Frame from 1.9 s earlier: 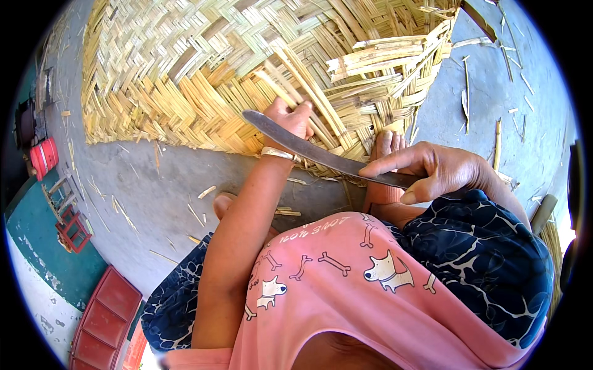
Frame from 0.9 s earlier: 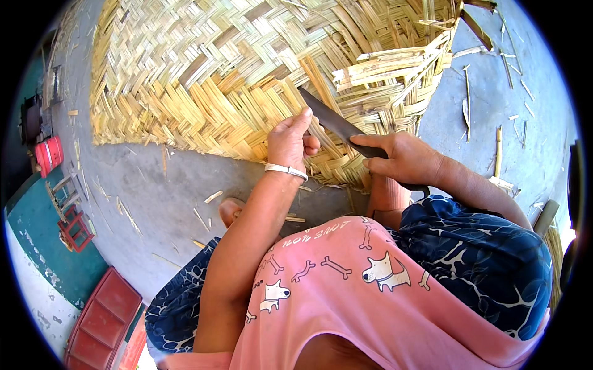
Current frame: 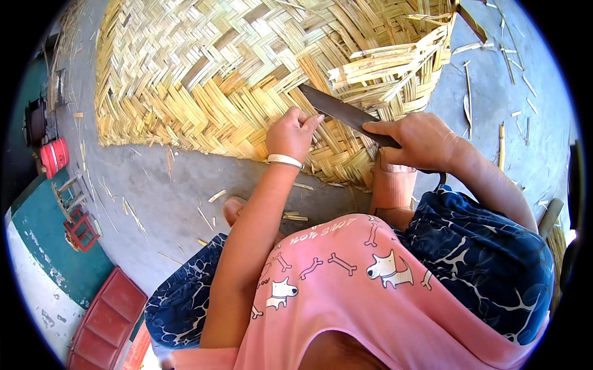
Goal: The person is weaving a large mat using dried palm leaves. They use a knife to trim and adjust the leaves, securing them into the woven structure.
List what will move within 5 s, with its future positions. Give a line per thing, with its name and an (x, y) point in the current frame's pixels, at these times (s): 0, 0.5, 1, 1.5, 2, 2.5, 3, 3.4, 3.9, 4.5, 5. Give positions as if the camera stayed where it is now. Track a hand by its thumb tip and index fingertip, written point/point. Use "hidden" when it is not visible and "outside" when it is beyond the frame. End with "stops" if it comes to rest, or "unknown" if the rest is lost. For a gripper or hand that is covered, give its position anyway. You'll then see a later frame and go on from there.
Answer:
long dark knife with hooked handle: (358, 119) (379, 112) (369, 110) (353, 106) (367, 139) (352, 130) (349, 127) (350, 130) (351, 127) (366, 125) (397, 107)
left hand: (319, 119)/(304, 127) (321, 105)/(312, 110) (334, 110)/(326, 122) (321, 113)/(317, 120) (317, 108)/(317, 119) (322, 109)/(322, 118) (321, 112)/(321, 119) (328, 122)/(326, 129) (335, 125)/(335, 133) (336, 124)/(314, 130) (333, 119)/(315, 124)
right hand: (393, 150)/(375, 128) (422, 149)/(397, 127) (393, 140)/(371, 118) (385, 143)/(365, 115) (397, 174)/(382, 150) (368, 160)/(357, 133) (366, 160)/(355, 132) (371, 167)/(358, 138) (365, 161)/(353, 131) (389, 156)/(375, 133) (445, 131)/(420, 116)

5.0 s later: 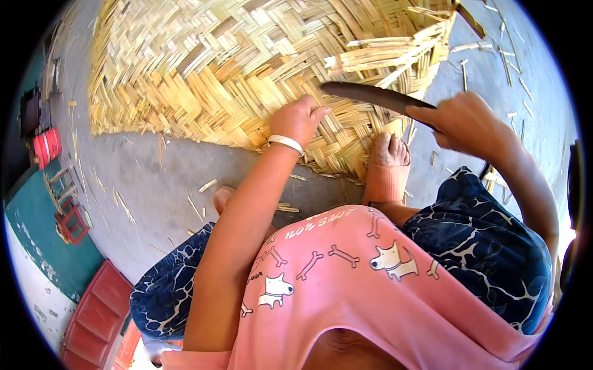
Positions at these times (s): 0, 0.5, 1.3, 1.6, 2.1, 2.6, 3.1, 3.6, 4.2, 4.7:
long dark knife with hooked handle: (394, 101) (350, 155) (291, 123) (254, 104) (197, 73) (180, 63) (177, 61) (200, 52) (244, 46) (275, 67)
thin brownish palm strip: hidden hidden hidden hidden hidden hidden (250, 291) (250, 291) (274, 278) (210, 253)
left hand: (329, 110)/(310, 115) (303, 177)/(289, 175) (249, 159)/(240, 163) (213, 138)/(205, 143) (162, 108)/(156, 113) (143, 82)/(136, 85) (212, 196)/(208, 190) (253, 253)/(243, 260) (285, 269)/(286, 274) (220, 252)/(222, 249)
right hand: (441, 127)/(417, 111) (392, 155)/(366, 151) (312, 102)/(289, 111) (275, 84)/(253, 93) (209, 53)/(191, 62) (188, 60)/(174, 59) (191, 72)/(180, 61) (223, 65)/(207, 52) (289, 41)/(255, 30) (338, 81)/(304, 57)

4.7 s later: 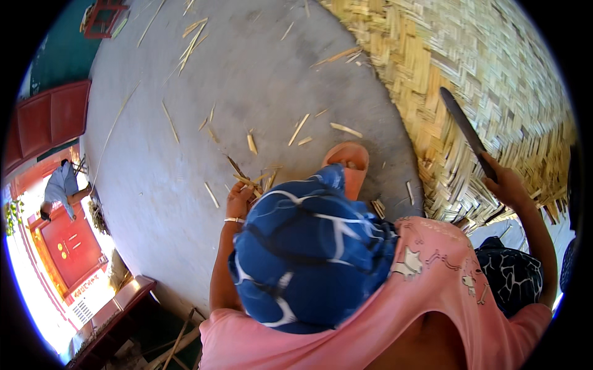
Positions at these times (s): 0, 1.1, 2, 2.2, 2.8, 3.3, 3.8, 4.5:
wide pale yellow palm strip: hidden (470, 281) (539, 227) (531, 211) (501, 179) (433, 50) outside outside
thin brownish palm strip: (244, 177) hidden hidden hidden hidden (297, 146) stops
left hand: (249, 183)/(251, 182) (421, 85)/(425, 79) (526, 154)/(539, 150) (532, 205)/(544, 204) (496, 156)/(492, 146) (408, 80)/(403, 74) (378, 12)/(376, 9) (377, 6)/(376, 4)
right hand: (488, 183)/(486, 152) (452, 294)/(455, 295) (521, 250)/(517, 247) (519, 233)/(519, 229) (502, 208)/(499, 203) (516, 170)/(518, 163) (464, 172)/(469, 158) (465, 165)/(468, 158)

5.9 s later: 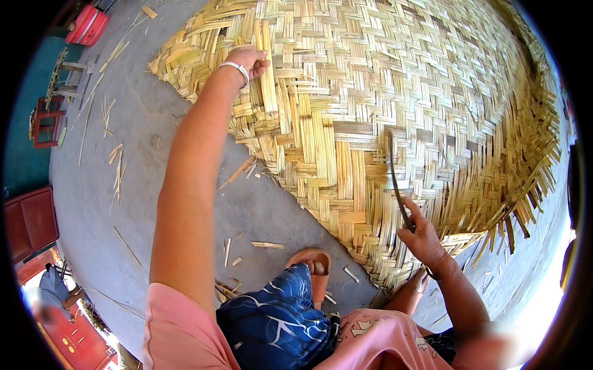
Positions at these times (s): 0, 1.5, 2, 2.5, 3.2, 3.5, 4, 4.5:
long dark knife with hooked handle: (397, 190) (298, 94) (319, 109) (303, 116) (292, 108) (292, 108) (325, 134) (310, 125)
wide pale yellow palm strip: (266, 69) (259, 84) (266, 94) (271, 88) (272, 98) (272, 100) (274, 101) hidden
left hand: (266, 50)/(264, 51) (267, 50)/(267, 56) (283, 125)/(280, 129) (272, 71)/(266, 79) (271, 74)/(264, 83) (272, 76)/(265, 83) (274, 81)/(256, 87) (220, 83)/(233, 96)
right hand: (401, 232)/(404, 200) (314, 110)/(308, 95) (330, 134)/(327, 115) (306, 138)/(306, 126) (294, 134)/(296, 117) (299, 134)/(302, 124) (338, 165)/(336, 145) (323, 152)/(324, 121)

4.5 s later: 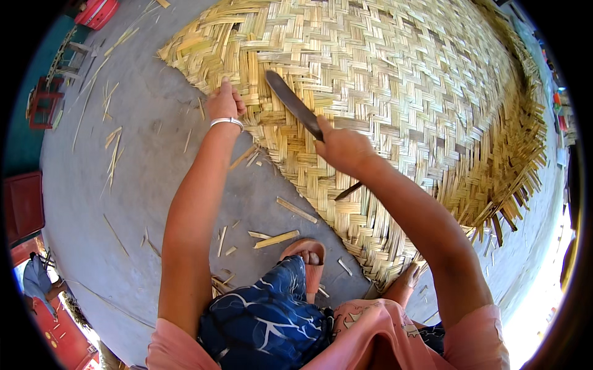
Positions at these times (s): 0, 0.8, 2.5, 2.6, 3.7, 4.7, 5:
long dark knife with hooked handle: (308, 120) (297, 119) (266, 85) (272, 77) (457, 215) (523, 187) (496, 141)
large woven palm mat: (394, 79) (394, 79) (394, 79) (394, 79) (394, 79) (481, 117) (456, 100)
left hand: (225, 77)/(235, 90) (200, 142)/(212, 149) (226, 141)/(236, 147) (227, 142)/(236, 148) (319, 101)/(316, 115) (483, 233)/(498, 221) (460, 201)/(472, 181)
right hand: (319, 144)/(321, 117) (317, 146)/(312, 121) (272, 98)/(274, 76) (279, 98)/(283, 75) (459, 252)/(474, 222) (511, 194)/(518, 188) (487, 159)/(492, 147)

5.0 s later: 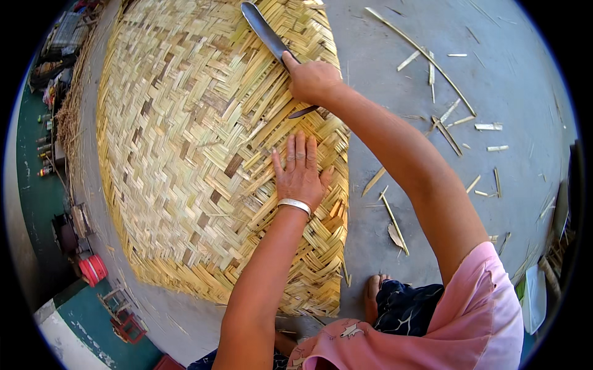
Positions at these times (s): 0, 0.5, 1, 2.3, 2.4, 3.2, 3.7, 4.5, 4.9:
long dark knife with hooked handle: (277, 46) (276, 50) (275, 49) (445, 148) (451, 139) outside outside outside outside
large woven palm mat: (195, 125) (167, 117) (170, 116) (157, 87) (156, 82) (173, 61) (172, 15) (189, 22) (191, 45)
left hand: (327, 168)/(310, 136) (329, 171)/(311, 141) (329, 173)/(312, 140) (331, 174)/(316, 138) (330, 171)/(316, 137) (329, 181)/(317, 148) (339, 172)/(321, 151) (304, 66)/(294, 75) (305, 66)/(293, 75)
right hand: (297, 80)/(290, 54) (302, 86)/(290, 58) (303, 85)/(288, 58) (462, 218)/(449, 178) (474, 218)/(455, 181) outside outside outside outside

